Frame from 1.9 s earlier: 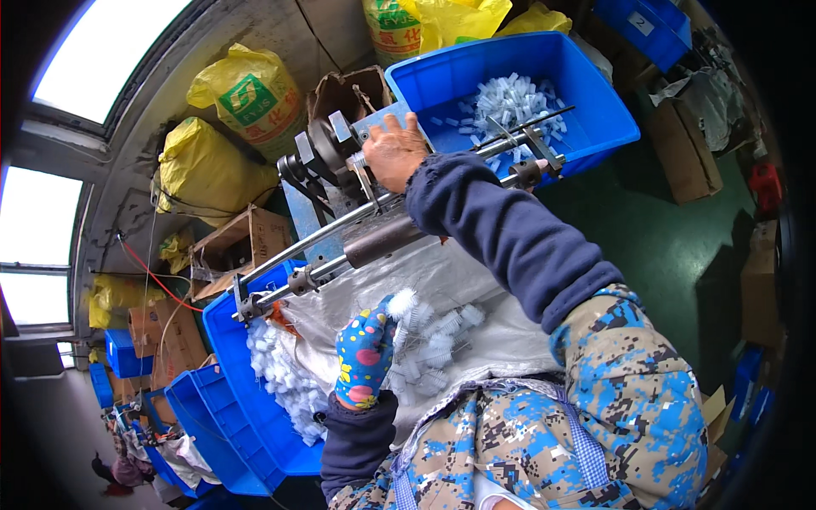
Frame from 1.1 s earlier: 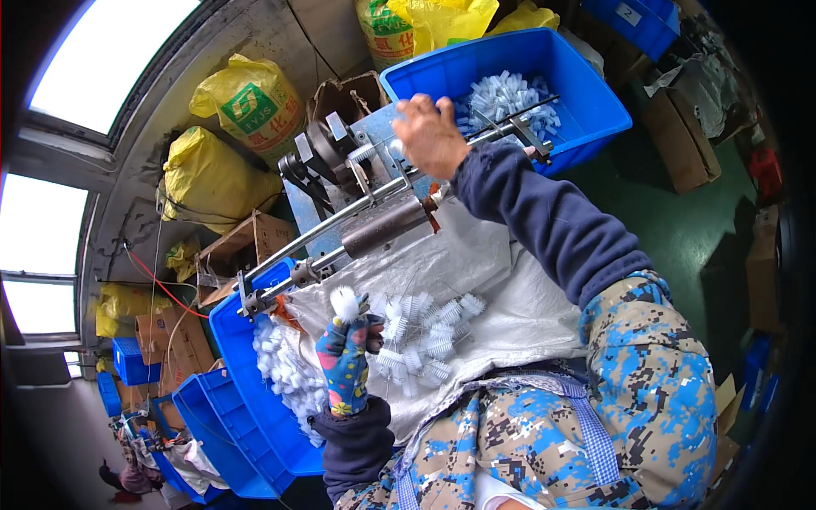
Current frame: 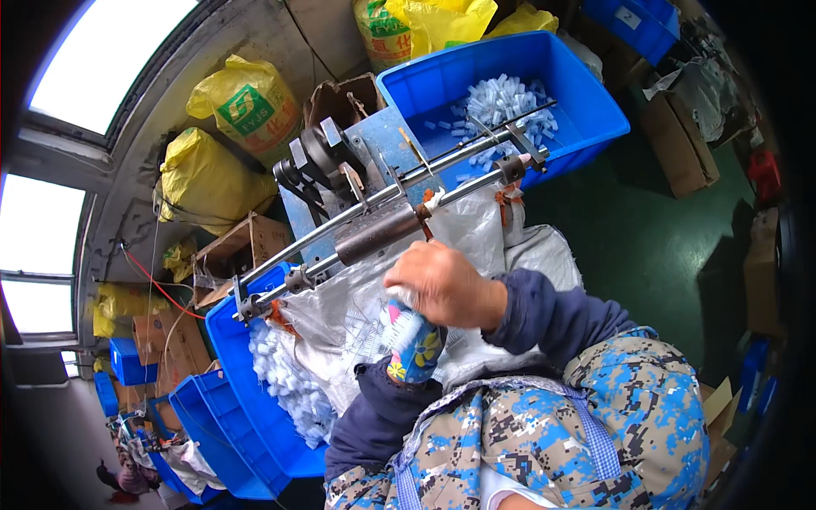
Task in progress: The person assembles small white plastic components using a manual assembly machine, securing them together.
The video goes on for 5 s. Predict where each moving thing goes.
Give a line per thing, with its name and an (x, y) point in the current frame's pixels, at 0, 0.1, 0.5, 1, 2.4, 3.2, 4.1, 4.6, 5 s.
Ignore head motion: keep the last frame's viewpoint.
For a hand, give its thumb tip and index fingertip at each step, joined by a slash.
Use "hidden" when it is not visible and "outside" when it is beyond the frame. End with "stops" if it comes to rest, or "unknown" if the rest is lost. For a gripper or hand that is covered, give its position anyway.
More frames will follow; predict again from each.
sliding metal carriage with cylindrical sleeve: (379, 233) (379, 233) (379, 233) (379, 233) (379, 233) (379, 233) (344, 257) (376, 237) (376, 237)
small white bristle brush: (399, 295) (397, 331) (412, 362) (397, 204) hidden hidden (331, 177) (354, 161) (424, 148)
small white bristle brush: hidden hidden hidden hidden (373, 309) (379, 317) (386, 320) (398, 307) (401, 310)
left hand: (397, 279)/(415, 272) (395, 276)/(413, 270) (385, 276)/(391, 288) (472, 319)/(477, 295) (356, 330)/(346, 307) (346, 335)/(340, 313) (358, 334)/(350, 314) (354, 321)/(344, 300) (361, 323)/(356, 304)
right hand: (404, 298)/(386, 285) (410, 307)/(390, 293) (418, 347)/(397, 332) (414, 211)/(400, 202) (367, 168)/(363, 162) (368, 166)/(365, 161) (362, 189)/(356, 161) (401, 139)/(396, 125) (435, 154)/(424, 141)

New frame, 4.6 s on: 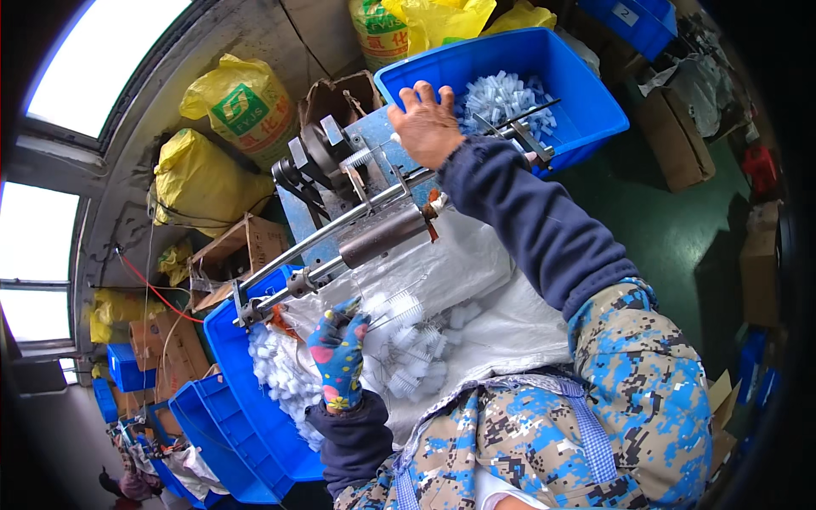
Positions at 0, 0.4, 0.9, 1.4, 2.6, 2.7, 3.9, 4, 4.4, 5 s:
sliding metal carriage with cylindrical sleeve: (383, 237) (383, 237) (383, 237) (383, 237) (383, 237) (383, 237) (383, 237) (383, 237) (383, 237) (362, 249)
small white bristle brush: (356, 158) (430, 145) (368, 176) hidden (356, 158) (356, 158) hidden hidden hidden hidden
small white bristle brush: (404, 309) (407, 311) (392, 302) (389, 299) (371, 283) (372, 280) hidden hidden hidden (339, 170)
left hand: (360, 323)/(348, 302) (367, 325)/(361, 306) (390, 340)/(390, 322) (380, 342)/(380, 325) (370, 329)/(357, 304) (372, 328)/(358, 304) (395, 333)/(381, 311) (393, 333)/(377, 303) (386, 346)/(374, 306) (386, 343)/(377, 317)
right hand: (405, 135)/(399, 121) (440, 151)/(429, 138) (384, 180)/(380, 177) (367, 163)/(366, 161) (402, 144)/(394, 125) (402, 134)/(394, 119) (367, 165)/(363, 163) (367, 167)/(364, 163) (363, 168)/(360, 164) (373, 193)/(368, 155)

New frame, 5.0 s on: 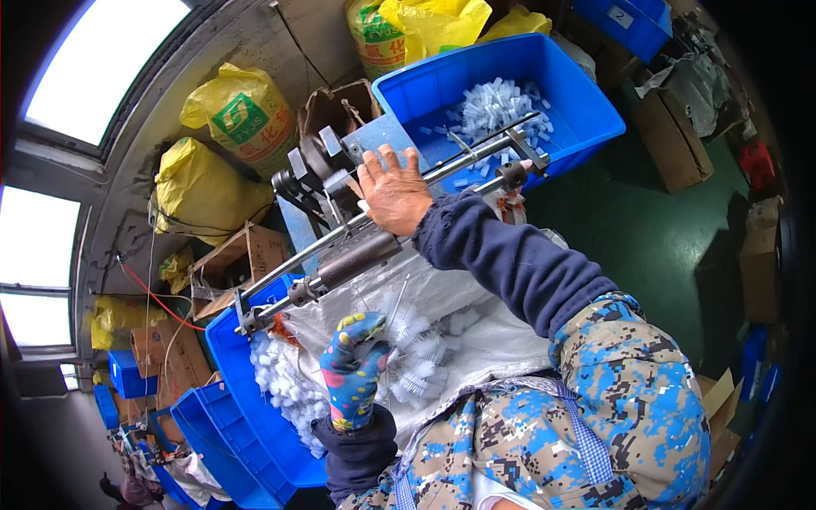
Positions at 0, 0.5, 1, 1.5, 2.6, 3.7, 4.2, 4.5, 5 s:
sliding metal carriage with cylindrical sleeve: (360, 259) (378, 248) (378, 248) (378, 248) (378, 248) (344, 268) (378, 248) stops
small white bristle brush: (337, 181) (353, 169) hidden hidden hidden (322, 191) (356, 168) (385, 248) hidden
left hand: (385, 351)/(376, 325) (382, 345)/(367, 317) (379, 336)/(363, 309) (357, 338)/(354, 305) (364, 341)/(349, 300) (350, 344)/(346, 306) (331, 338)/(315, 303) (328, 331)/(301, 302) (399, 337)/(404, 310)
right hand: (371, 202)/(365, 166) (401, 154)/(391, 135) (427, 260)/(388, 239) (369, 167)/(366, 167) (367, 174)/(366, 168) (356, 202)/(348, 172) (400, 153)/(392, 153) (374, 254)/(357, 205) (366, 170)/(363, 168)

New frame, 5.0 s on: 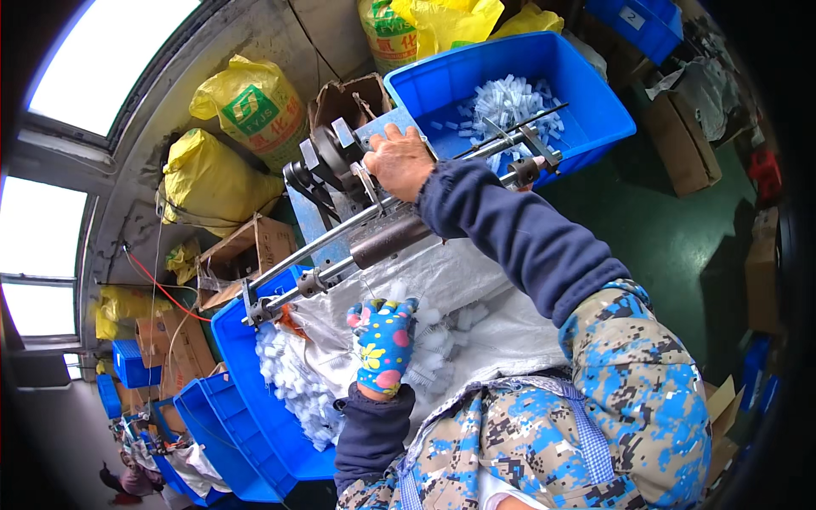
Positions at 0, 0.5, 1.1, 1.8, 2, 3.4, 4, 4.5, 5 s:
sliding metal carriage with cylindrical sleeve: (390, 240) (390, 240) (362, 256) (392, 238) (392, 238) (392, 238) (358, 259) (391, 238) (391, 238)
small white bristle brush: hidden hidden (343, 177) (443, 99) (487, 72) hidden hidden hidden hidden
small white bristle brush: hidden (356, 309) (353, 311) hidden hidden hidden (338, 180) (367, 162) hidden
small white bristle brush: hidden hidden hidden hidden hidden (395, 283) (377, 285) (367, 274) (401, 257)
left hand: (408, 331)/(414, 303) (368, 319)/(335, 286) (358, 327)/(327, 296) (357, 318)/(336, 295) (357, 310)/(336, 290) (378, 318)/(375, 304) (363, 318)/(362, 306) (368, 311)/(370, 296) (405, 293)/(403, 272)
right hand: (380, 162)/(377, 161) (373, 170)/(371, 165) (374, 195)/(367, 161) (430, 119)/(428, 116) (426, 209)/(406, 170) (384, 165)/(378, 164) (369, 199)/(365, 163) (408, 147)/(405, 135) (394, 261)/(383, 258)

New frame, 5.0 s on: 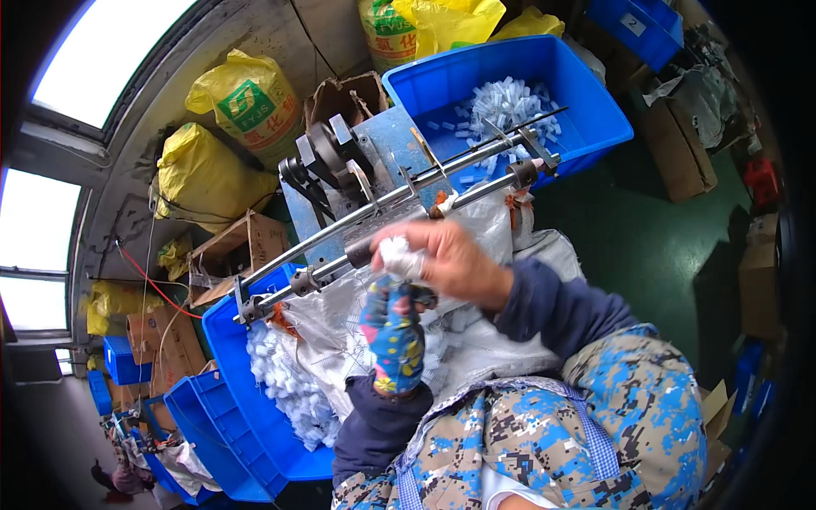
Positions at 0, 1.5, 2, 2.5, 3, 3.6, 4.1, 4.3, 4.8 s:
sliding metal carriage with cylindrical sleeve: (386, 236) (377, 245) (392, 237) (390, 236) (390, 236) (390, 236) (390, 236) (396, 235) (353, 259)
small white bristle brush: (399, 256) (357, 164) (368, 157) (431, 79) hidden hidden hidden hidden hidden
small white bristle brush: hidden (402, 296) (373, 311) (364, 301) (425, 209) (392, 178) (375, 162) (370, 157) (333, 178)
left hand: (402, 293)/(400, 271) (391, 327)/(367, 293) (374, 331)/(365, 298) (365, 327)/(352, 303) (390, 325)/(378, 299) (373, 319)/(353, 288) (367, 318)/(367, 289) (356, 326)/(354, 299) (359, 322)/(357, 299)
right hand: (392, 260)/(381, 257) (391, 185)/(387, 151) (405, 175)/(399, 148) (467, 79)/(463, 72) (410, 206)/(397, 212) (378, 162)/(375, 159) (377, 163)/(373, 162) (403, 169)/(402, 140) (367, 192)/(361, 160)

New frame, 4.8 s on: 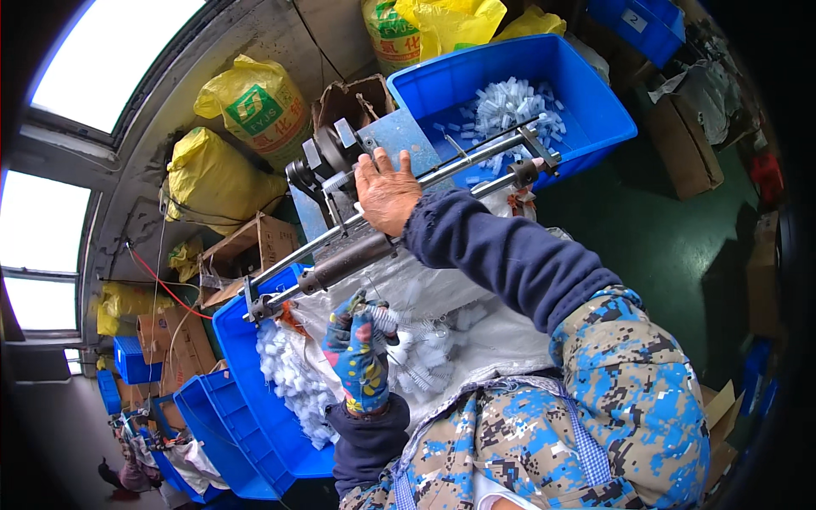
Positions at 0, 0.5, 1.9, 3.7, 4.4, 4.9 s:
sliding metal carriage with cylindrical sleeve: (353, 260) (388, 238) stops
small white bristle brush: (335, 182) (369, 163) hidden hidden hidden hidden
small white bristle brush: (383, 319) (383, 302) (388, 319) (395, 317) (379, 217) (371, 161)
small white bristle brush: hidden hidden hidden hidden (407, 293) (387, 294)
left hand: (361, 321)/(358, 299) (368, 315)/(358, 289) (364, 319)/(352, 290) (374, 300)/(355, 278) (397, 322)/(396, 310) (389, 323)/(386, 309)
right hand: (369, 195)/(363, 165) (413, 146)/(409, 145) (378, 172)/(375, 168) (390, 311)/(366, 281) (379, 170)/(376, 166) (396, 162)/(390, 137)

